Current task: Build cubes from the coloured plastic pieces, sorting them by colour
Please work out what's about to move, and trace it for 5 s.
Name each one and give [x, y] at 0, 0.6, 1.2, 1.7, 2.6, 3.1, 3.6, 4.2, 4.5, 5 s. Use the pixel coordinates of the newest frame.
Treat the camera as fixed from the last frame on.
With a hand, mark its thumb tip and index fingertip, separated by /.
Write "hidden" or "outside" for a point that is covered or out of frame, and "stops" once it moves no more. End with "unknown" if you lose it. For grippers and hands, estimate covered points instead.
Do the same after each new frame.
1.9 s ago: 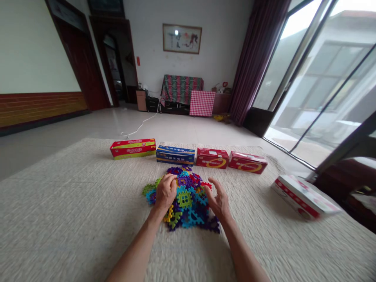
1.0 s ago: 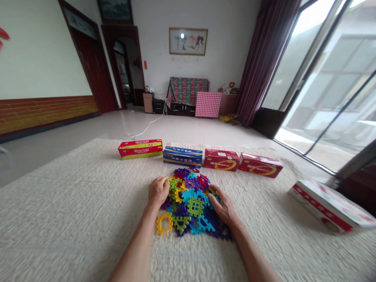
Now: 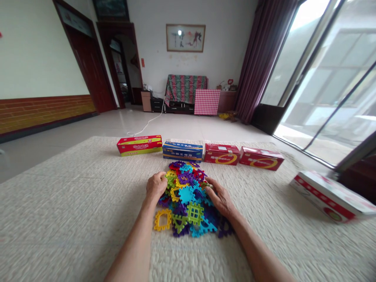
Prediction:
yellow window tile: hidden hidden [172, 176] [185, 168] [218, 186] stops
left hand: [163, 178]/[166, 174] [166, 172]/[169, 170] [170, 173]/[171, 170] [179, 164]/[181, 161] [171, 178]/[174, 176] [166, 179]/[169, 181] [165, 178]/[170, 176] [168, 175]/[170, 179] [167, 177]/[170, 180] [166, 166]/[167, 163]
right hand: [208, 186]/[205, 179] [209, 184]/[205, 184] [209, 183]/[205, 184] [210, 183]/[208, 180] [224, 182]/[224, 176] [223, 182]/[221, 178] stops

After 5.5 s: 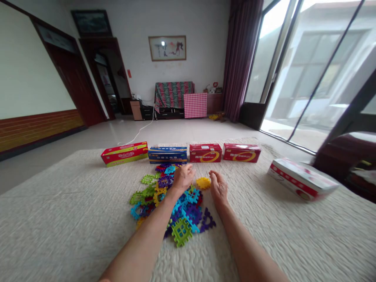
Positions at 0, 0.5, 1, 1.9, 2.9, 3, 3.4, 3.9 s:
yellow frame tile: [160, 192] [160, 192] [160, 192] [160, 192] [161, 185] [161, 184] [161, 182] [191, 171]
left hand: [193, 169]/[194, 168] [146, 175]/[149, 172] [156, 183]/[160, 179] [157, 183]/[161, 178] [163, 187]/[164, 178] [162, 187]/[163, 178] [162, 184]/[164, 177] [193, 176]/[194, 166]
right hand: [213, 174]/[209, 172] [205, 175]/[204, 174] [204, 176]/[203, 175] [203, 177]/[203, 176] [200, 183]/[200, 178] [200, 183]/[200, 178] [202, 185]/[200, 177] [206, 182]/[206, 168]

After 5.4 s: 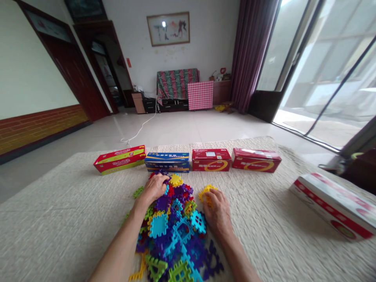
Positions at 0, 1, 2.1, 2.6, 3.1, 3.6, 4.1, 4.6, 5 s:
yellow square tile: [176, 181] [187, 177] [206, 194] [207, 194] [207, 194] hidden hidden hidden hidden
yellow square tile: hidden hidden [178, 181] [178, 179] [180, 170] [206, 196] stops
left hand: [163, 184]/[169, 179] [188, 183]/[188, 174] [171, 179]/[172, 180] [181, 182]/[178, 179] [179, 172]/[178, 177] [183, 174]/[187, 175] [165, 187]/[168, 182] [140, 188]/[140, 182] [143, 193]/[146, 189]
right hand: [207, 201]/[204, 195] [214, 197]/[214, 187] [207, 201]/[206, 194] [209, 200]/[207, 194] [209, 202]/[210, 189] [207, 202]/[205, 191] stops

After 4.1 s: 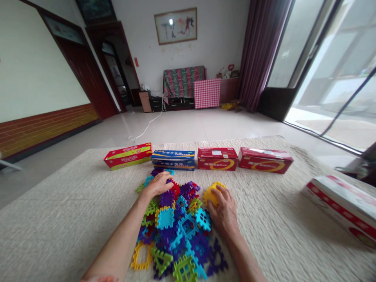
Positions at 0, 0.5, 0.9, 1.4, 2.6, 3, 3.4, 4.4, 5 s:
left hand: [171, 184]/[174, 180] [146, 184]/[146, 178] [149, 189]/[152, 186] [153, 169]/[152, 164] [147, 193]/[149, 187] [148, 195]/[150, 189] [139, 192]/[140, 188] [147, 187]/[147, 181] [156, 183]/[160, 177]
right hand: [210, 200]/[210, 191] [210, 199]/[211, 191] [212, 198]/[211, 190] [213, 197]/[212, 190] [214, 197]/[211, 190] [215, 196]/[213, 190] [211, 182]/[209, 179] [165, 183]/[162, 184] [164, 186]/[159, 187]

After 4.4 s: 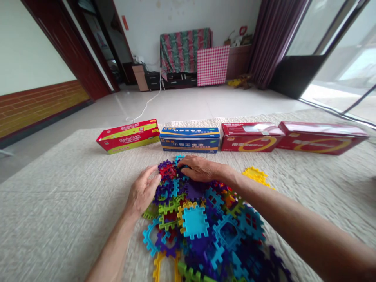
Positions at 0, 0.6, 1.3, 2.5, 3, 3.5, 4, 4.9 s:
pile of coloured plastic pieces: [197, 219] [203, 220] [198, 235] [196, 247] [195, 247] [191, 253] [190, 259] [190, 259]
solid yellow square tile: hidden hidden hidden hidden hidden hidden [217, 214] [220, 200]
green frame tile: [235, 205] [235, 205] [235, 205] [235, 205] [235, 205] [235, 205] [216, 206] [220, 193]
left hand: [160, 175]/[158, 167] [171, 169]/[174, 162] [153, 189]/[156, 177] [158, 199]/[164, 184] [162, 201]/[167, 185] [156, 194]/[163, 186] [158, 196]/[164, 188] [161, 197]/[166, 189]
right hand: [184, 170]/[179, 171] [183, 174]/[176, 175] [282, 238]/[270, 212] [256, 239]/[243, 213] [258, 253]/[244, 220] [255, 222]/[243, 212] [229, 212]/[222, 208] [233, 203]/[227, 197]

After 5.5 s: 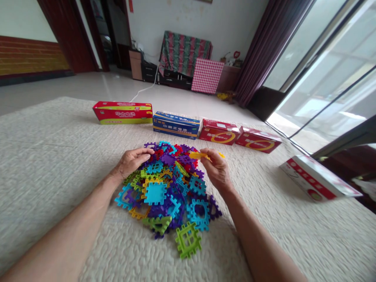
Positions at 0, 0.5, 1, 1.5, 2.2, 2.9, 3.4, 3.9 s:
solid yellow square tile: [198, 156] [218, 159] [215, 161] [210, 162] [222, 161] [226, 161] stops
green frame tile: [182, 170] [182, 170] [182, 170] [182, 170] [182, 170] [188, 158] stops
right hand: [203, 157]/[200, 152] [228, 152]/[226, 148] [215, 160]/[215, 151] [204, 164]/[203, 156] [213, 157]/[212, 153] [191, 163]/[191, 152] [185, 172]/[176, 167] [190, 183]/[188, 185]

